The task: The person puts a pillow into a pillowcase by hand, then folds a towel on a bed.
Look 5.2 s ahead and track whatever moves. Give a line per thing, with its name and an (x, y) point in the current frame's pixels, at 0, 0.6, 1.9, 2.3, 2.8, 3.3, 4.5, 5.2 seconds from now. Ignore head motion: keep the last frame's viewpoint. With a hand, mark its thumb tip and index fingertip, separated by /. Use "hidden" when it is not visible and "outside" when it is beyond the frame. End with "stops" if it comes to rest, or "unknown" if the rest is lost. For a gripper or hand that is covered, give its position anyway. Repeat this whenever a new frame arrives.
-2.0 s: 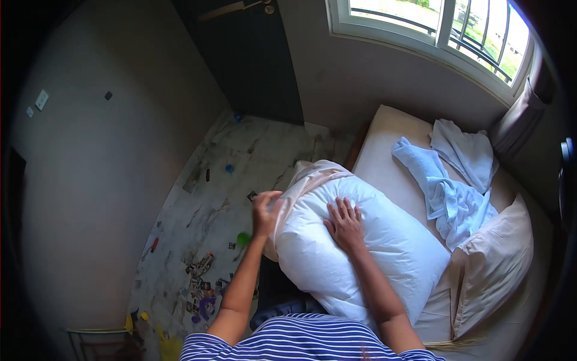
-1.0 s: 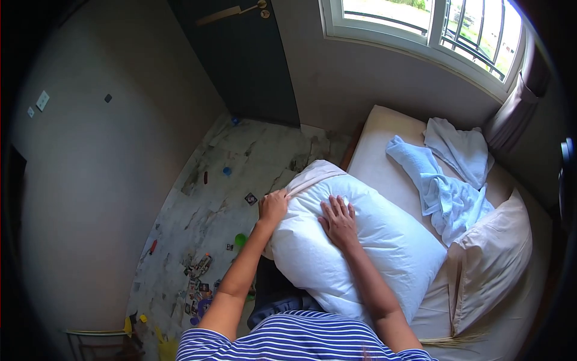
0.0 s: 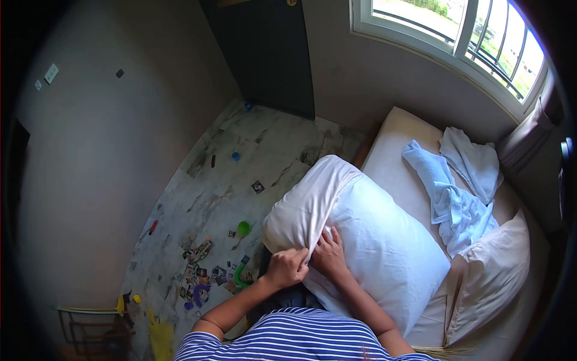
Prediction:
white pillow: (371, 248) (379, 253) (413, 254) (373, 249) (371, 256) (367, 265) (373, 263) (421, 239)
pale pink pillowcase: (307, 206) (323, 207) (342, 165) (299, 193) (299, 197) (305, 211) (304, 183) (333, 144)
left hand: (304, 264)/(303, 256) (342, 253)/(336, 253) (344, 217)/(341, 215) (296, 228)/(294, 233) (320, 218)/(309, 219) (346, 248)/(334, 239) (359, 180)/(356, 170) (339, 181)/(340, 160)
right hand: (311, 251)/(310, 236) (398, 195)/(408, 192) (354, 234)/(362, 208) (304, 252)/(301, 228) (334, 289)/(341, 264) (388, 262)/(390, 254) (388, 237)/(393, 219) (371, 238)/(387, 201)

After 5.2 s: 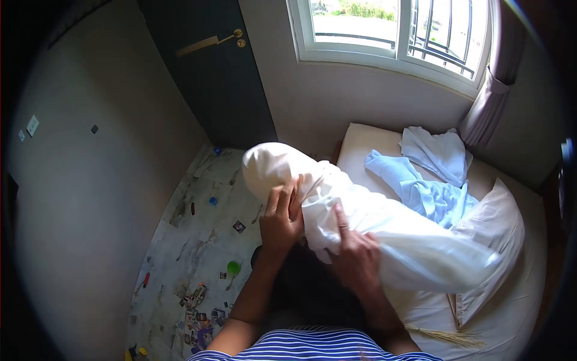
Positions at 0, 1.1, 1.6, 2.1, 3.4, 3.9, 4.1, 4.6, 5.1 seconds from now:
white pillow: (383, 233) (363, 264) (370, 277) (360, 273) (365, 249) (358, 252) (373, 258) (357, 268) (363, 276)
pale pink pillowcase: (284, 171) (290, 232) (302, 237) (290, 227) (289, 210) (287, 219) (300, 230) (295, 228) (299, 217)
left hand: (297, 202)/(292, 183) (325, 268)/(318, 259) (343, 273)/(340, 274) (343, 232)/(326, 225) (306, 242)/(301, 246) (316, 239)/(309, 238) (336, 278)/(329, 278) (324, 266)/(317, 265) (349, 245)/(352, 240)
right hand: (337, 244)/(341, 208) (334, 304)/(336, 278) (385, 224)/(389, 222) (365, 247)/(379, 233) (318, 262)/(313, 251) (330, 287)/(340, 270) (350, 287)/(355, 279) (369, 225)/(372, 237) (356, 239)/(369, 226)

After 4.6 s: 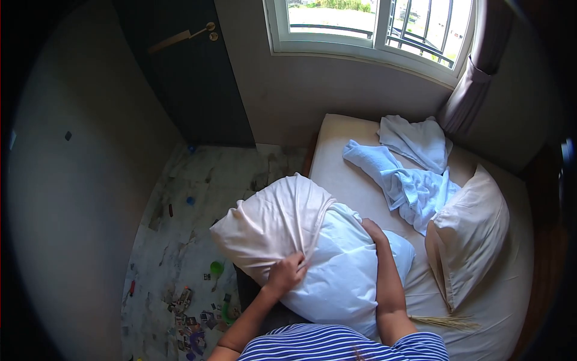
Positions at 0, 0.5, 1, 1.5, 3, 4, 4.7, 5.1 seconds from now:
white pillow: (343, 262) (351, 272) (361, 240) (331, 246) (346, 276) (350, 268) (319, 238) (328, 248)
pale pink pillowcase: (275, 226) (279, 215) (268, 164) (254, 219) (270, 238) (268, 213) (256, 192) (260, 221)
left hand: (309, 263)/(301, 262) (333, 240)/(337, 236) (286, 200)/(277, 197) (273, 263)/(268, 266) (312, 280)/(305, 281) (335, 223)/(332, 224) (271, 238)/(254, 240) (278, 290)/(272, 290)
right hand: (352, 216)/(355, 228) (340, 233)/(353, 219) (310, 247)/(311, 240) (281, 278)/(279, 262) (355, 220)/(358, 224) (339, 221)/(358, 210) (273, 272)/(273, 270) (288, 305)/(288, 284)

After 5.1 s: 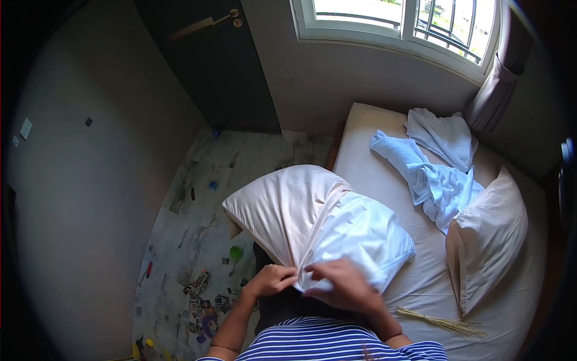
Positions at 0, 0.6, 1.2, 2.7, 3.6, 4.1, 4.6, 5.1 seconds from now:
white pillow: (352, 239) (349, 246) (350, 258) (323, 285) (282, 265) (307, 266) (323, 243) (341, 224)
pale pink pillowcase: (284, 208) (287, 199) (295, 211) (302, 201) (298, 195) (314, 178) (317, 179) (315, 162)
left hand: (297, 279)/(291, 278) (301, 212)/(297, 213) (321, 271)/(312, 256) (336, 259)/(337, 242) (232, 233)/(232, 229) (251, 231)/(252, 229) (267, 207)/(269, 204) (292, 206)/(290, 200)
right hand: (307, 295)/(309, 274) (307, 277)/(316, 257) (369, 220)/(371, 221) (351, 244)/(357, 238) (356, 237)/(367, 233) (366, 235)/(378, 226) (307, 284)/(291, 262) (359, 236)/(368, 225)

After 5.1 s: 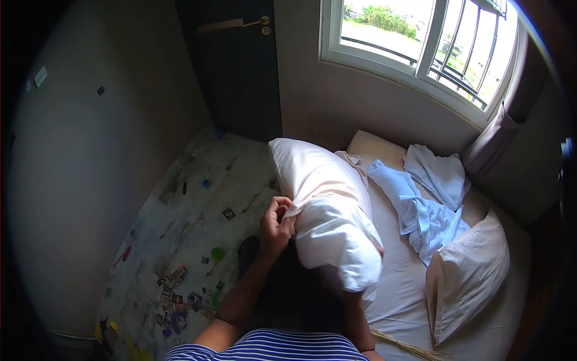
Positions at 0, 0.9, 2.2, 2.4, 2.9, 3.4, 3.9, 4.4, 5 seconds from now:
white pillow: (335, 236) (329, 273) (321, 291) (315, 277) (334, 238) (301, 242) (300, 249) (298, 246) (323, 252)
pale pink pillowcase: (320, 176) (314, 207) (315, 217) (309, 208) (303, 151) (264, 214) (265, 211) (265, 210) (276, 218)
left hand: (292, 213)/(291, 207) (250, 266)/(251, 272) (315, 271)/(319, 266) (292, 258)/(291, 258) (277, 245)/(281, 229) (240, 241)/(241, 242) (255, 234)/(252, 232) (260, 232)/(262, 242) (293, 247)/(285, 245)
right hand: (351, 250)/(361, 241) (279, 284)/(274, 266) (357, 259)/(365, 259) (335, 242)/(341, 234) (300, 255)/(306, 241) (273, 286)/(264, 265) (270, 311)/(259, 286) (284, 288)/(279, 262) (273, 293)/(271, 274)

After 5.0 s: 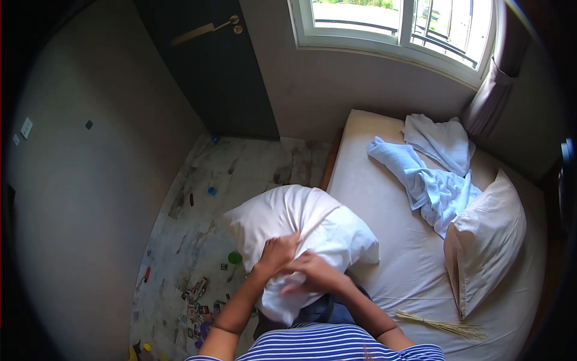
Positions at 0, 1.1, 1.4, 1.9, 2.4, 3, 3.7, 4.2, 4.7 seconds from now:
white pillow: (332, 244) (305, 287) (300, 300) (291, 293) (299, 280) (280, 294) (283, 251) (288, 255) (282, 247)
pale pink pillowcase: (279, 217) (291, 218) (293, 222) (294, 227) (297, 220) (287, 235) (281, 233) (288, 241) (280, 232)
left hand: (301, 243)/(293, 242) (301, 261)/(307, 251) (311, 281)/(323, 266) (334, 292)/(335, 260) (308, 245)/(312, 223) (306, 212)/(304, 193) (280, 223)/(281, 230) (278, 217)/(276, 213) (264, 241)/(263, 246)
right hand: (287, 293)/(281, 275) (318, 264)/(324, 264) (330, 288)/(335, 288) (348, 261)/(348, 258) (345, 260)/(348, 262) (319, 303)/(321, 302) (318, 207)/(315, 213) (309, 260)/(311, 262) (306, 237)/(314, 236)

